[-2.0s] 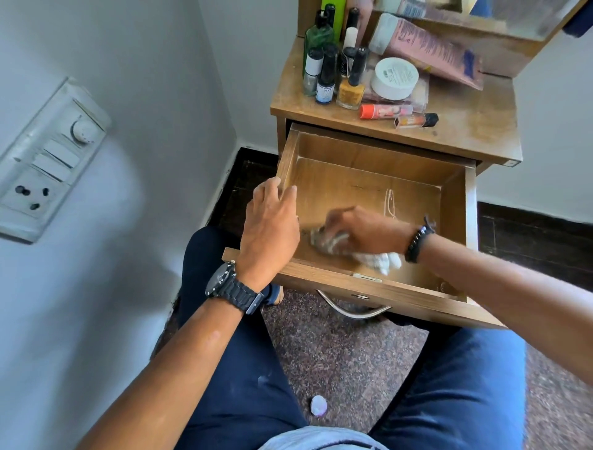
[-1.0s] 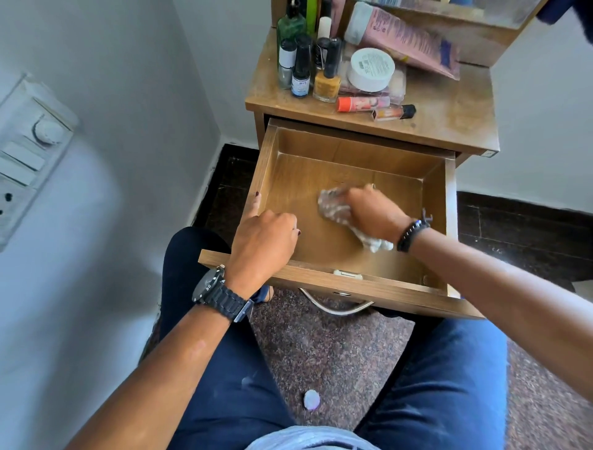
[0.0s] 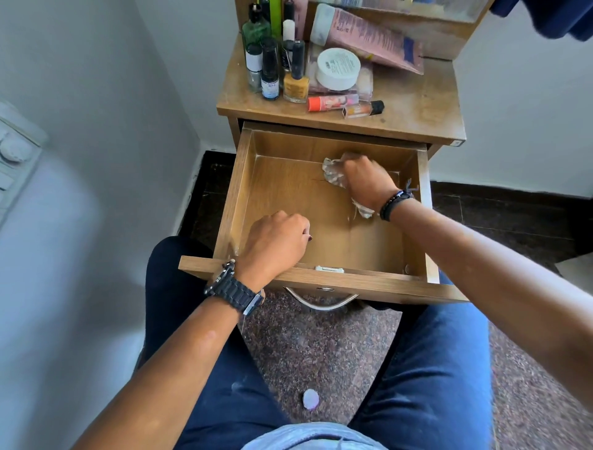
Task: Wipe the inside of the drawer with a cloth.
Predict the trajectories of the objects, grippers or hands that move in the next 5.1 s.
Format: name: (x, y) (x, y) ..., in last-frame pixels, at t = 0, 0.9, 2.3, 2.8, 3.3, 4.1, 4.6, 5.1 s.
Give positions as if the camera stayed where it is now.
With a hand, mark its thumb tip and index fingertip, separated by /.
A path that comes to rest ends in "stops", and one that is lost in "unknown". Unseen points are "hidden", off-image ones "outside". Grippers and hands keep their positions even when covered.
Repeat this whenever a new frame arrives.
checked cloth: (341, 180) (372, 215) (388, 212) (406, 272) (395, 218) (410, 267) (380, 253) (271, 248)
left hand: (308, 228)/(307, 238) (318, 224)/(305, 238) (343, 227)/(322, 249) (339, 228)/(320, 251) (335, 228)/(320, 249) (320, 229)/(314, 246) (258, 206)/(266, 207) (211, 198)/(225, 183)
right hand: (354, 171)/(346, 166) (365, 207)/(357, 199) (380, 176)/(378, 175) (382, 244)/(377, 241) (378, 183)/(381, 171) (380, 253)/(394, 265) (355, 242)/(351, 250) (253, 242)/(244, 244)

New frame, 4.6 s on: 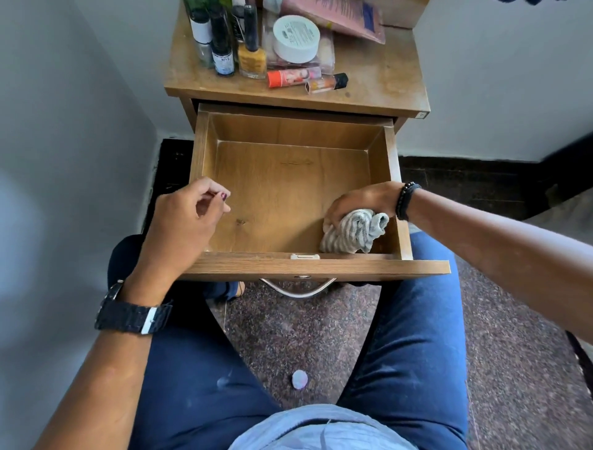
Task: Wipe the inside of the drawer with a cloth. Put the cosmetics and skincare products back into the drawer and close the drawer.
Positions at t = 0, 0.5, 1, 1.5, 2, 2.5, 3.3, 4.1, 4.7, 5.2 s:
checked cloth: (354, 231) (240, 237) (327, 193) (343, 192) (263, 189) (245, 185) (248, 243) (332, 202) (448, 164) (494, 90)
left hand: (223, 194)/(232, 194) (169, 189)/(183, 171) (184, 196)/(195, 174) (204, 209)/(189, 171) (201, 208)/(185, 167) (192, 197)/(188, 169) (171, 196)/(185, 173) (314, 147)/(330, 168) (401, 138)/(408, 126) (426, 89)/(455, 82)
right hand: (329, 223)/(326, 231) (222, 233)/(214, 236) (323, 173)/(316, 174) (354, 157)/(355, 148) (261, 154)/(256, 146) (234, 160)/(218, 149) (232, 240)/(215, 242) (315, 144)/(302, 155) (411, 128)/(416, 109) (446, 115)/(453, 63)

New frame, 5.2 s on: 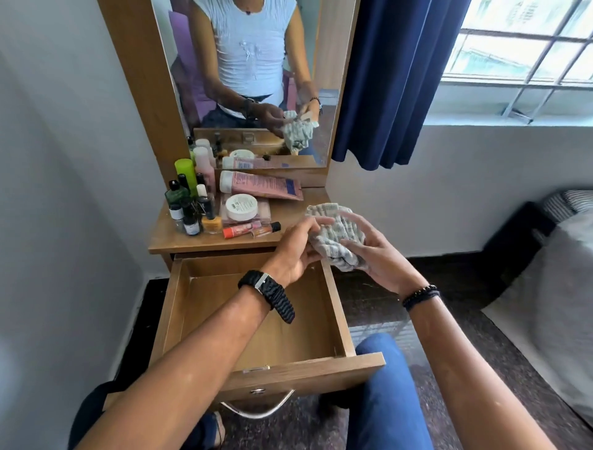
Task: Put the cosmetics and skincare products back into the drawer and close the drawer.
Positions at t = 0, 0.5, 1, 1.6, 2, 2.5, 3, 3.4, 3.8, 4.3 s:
checked cloth: (335, 237) (328, 207) (317, 201) (318, 207) stops
pink Vaseline tube: (261, 186) (261, 186) (261, 186) (261, 186) (268, 185) (285, 141) (302, 219) (301, 300) (301, 303) (310, 320)
left hand: (323, 230)/(338, 224) (319, 212)/(321, 196) (307, 209)/(309, 200) (256, 175)/(264, 162) (263, 189)/(265, 170) (282, 154)/(279, 141) (297, 222)/(295, 214) (288, 293)/(291, 303) (288, 294)/(293, 299) (290, 309)/(290, 300)
right hand: (341, 243)/(335, 213) (328, 219)/(326, 200) (311, 210)/(314, 192) (287, 195)/(286, 181) (288, 190)/(287, 189) (304, 139)/(306, 124) (310, 197)/(317, 178) (303, 276)/(304, 266) (306, 272)/(313, 257) (294, 283)/(305, 278)

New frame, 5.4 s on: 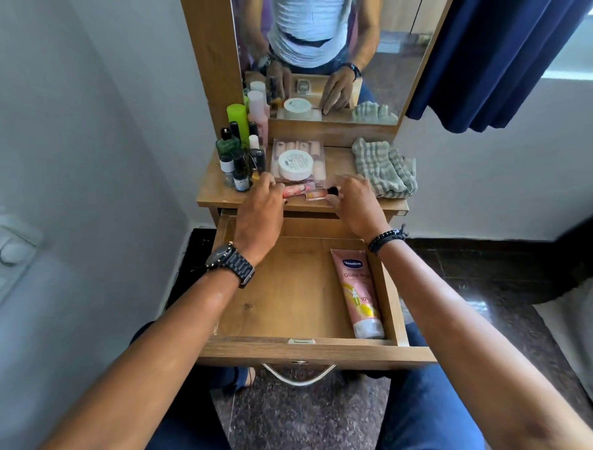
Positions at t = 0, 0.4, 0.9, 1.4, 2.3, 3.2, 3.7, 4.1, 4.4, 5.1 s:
orange-capped pink lip balm: (296, 189) (293, 200) (281, 306) (294, 333) (299, 333) stops
black-capped lip gloss: (322, 194) (337, 208) (317, 302) (323, 331) (338, 336) stops
round white cream jar: (296, 164) (296, 164) (296, 164) (296, 164) (296, 164) (298, 164) (303, 213) (256, 306) (256, 320) (260, 318)
left hand: (287, 199)/(281, 188) (277, 206)/(277, 198) (269, 302)/(275, 302) (285, 334)/(287, 331) (298, 279)/(302, 273) (293, 182)/(294, 158) (280, 205)/(283, 192) (252, 304)/(258, 295) (249, 311)/(258, 303) (304, 200)/(310, 168)
right hand: (330, 196)/(328, 190) (344, 209)/(341, 203) (319, 302)/(320, 286) (327, 332)/(323, 322) (325, 278)/(320, 282) (297, 180)/(310, 166) (305, 231)/(316, 211) (265, 320)/(261, 299) (273, 320)/(259, 315) (317, 182)/(311, 163)

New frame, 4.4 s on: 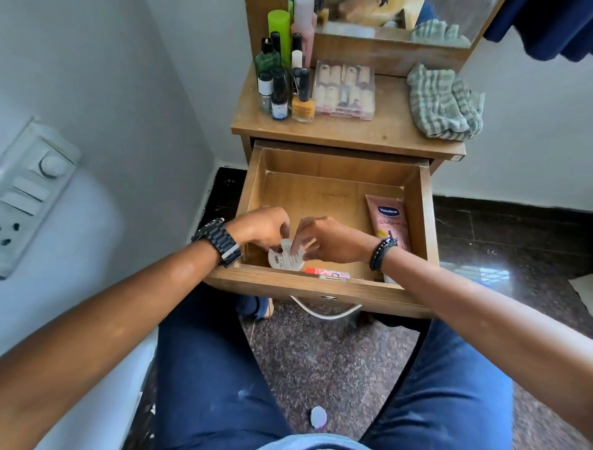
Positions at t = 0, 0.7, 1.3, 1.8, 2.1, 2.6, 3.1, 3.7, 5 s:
clear box of press-on nails: (344, 91) (344, 87) (367, 102) (372, 116) (366, 145) (340, 200) stops
yellow nail polish: (303, 104) (303, 104) (303, 104) (303, 104) (303, 104) (303, 104) (303, 104) (303, 104) (298, 177)
dark nail polish with white label: (279, 101) (279, 101) (279, 101) (279, 101) (279, 101) (279, 101) (279, 101) (279, 101) (272, 170)
left hand: (279, 247)/(287, 241) (348, 133)/(360, 95) (366, 137)/(376, 119) (347, 128)/(344, 119) (337, 155)/(323, 137) (309, 215)/(310, 203) (314, 223)/(320, 209) (296, 129)/(296, 111) (271, 163)/(272, 154)
right hand: (303, 258)/(289, 252) (365, 115)/(360, 92) (395, 126)/(385, 131) (387, 137)/(393, 121) (392, 163)/(394, 151) (358, 217)/(359, 210) (369, 219)/(356, 211) (339, 147)/(340, 139) (299, 173)/(301, 167)

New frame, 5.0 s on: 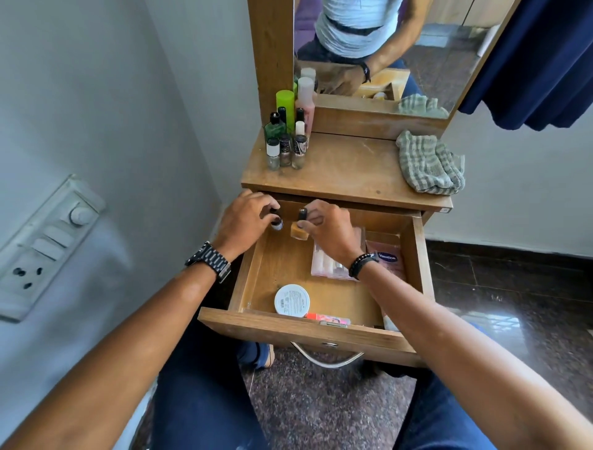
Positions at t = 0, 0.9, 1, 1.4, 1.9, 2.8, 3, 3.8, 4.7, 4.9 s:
yellow nail polish: (300, 227) (288, 216) stops
silver nail polish with white-banded cap: (273, 154) (273, 154) (273, 154) (273, 154) (277, 159) (272, 220) (273, 221) (272, 226) stops
clear nail polish with black cap: (299, 153) (299, 153) (299, 153) (299, 153) (306, 157) (291, 227) (286, 225) stops
dark nail polish with white cap: (300, 133) (300, 133) (300, 133) (300, 133) (300, 133) (300, 133) (300, 133) (300, 133) (308, 147) (310, 148)
left hand: (276, 214)/(277, 206) (274, 208)/(275, 202) (276, 200)/(276, 193) (278, 151)/(274, 125) (284, 162)/(278, 147) (281, 226)/(276, 211) (279, 224)/(275, 210) (279, 190)/(275, 172) (293, 156)/(292, 136) (296, 151)/(294, 127)
right hand: (301, 223)/(302, 218) (301, 220)/(299, 209) (301, 217)/(297, 213) (302, 150)/(302, 135) (307, 153)/(311, 145) (288, 230)/(293, 225) (285, 229)/(289, 222) (310, 183)/(301, 169) (312, 145)/(305, 140) (312, 143)/(305, 142)

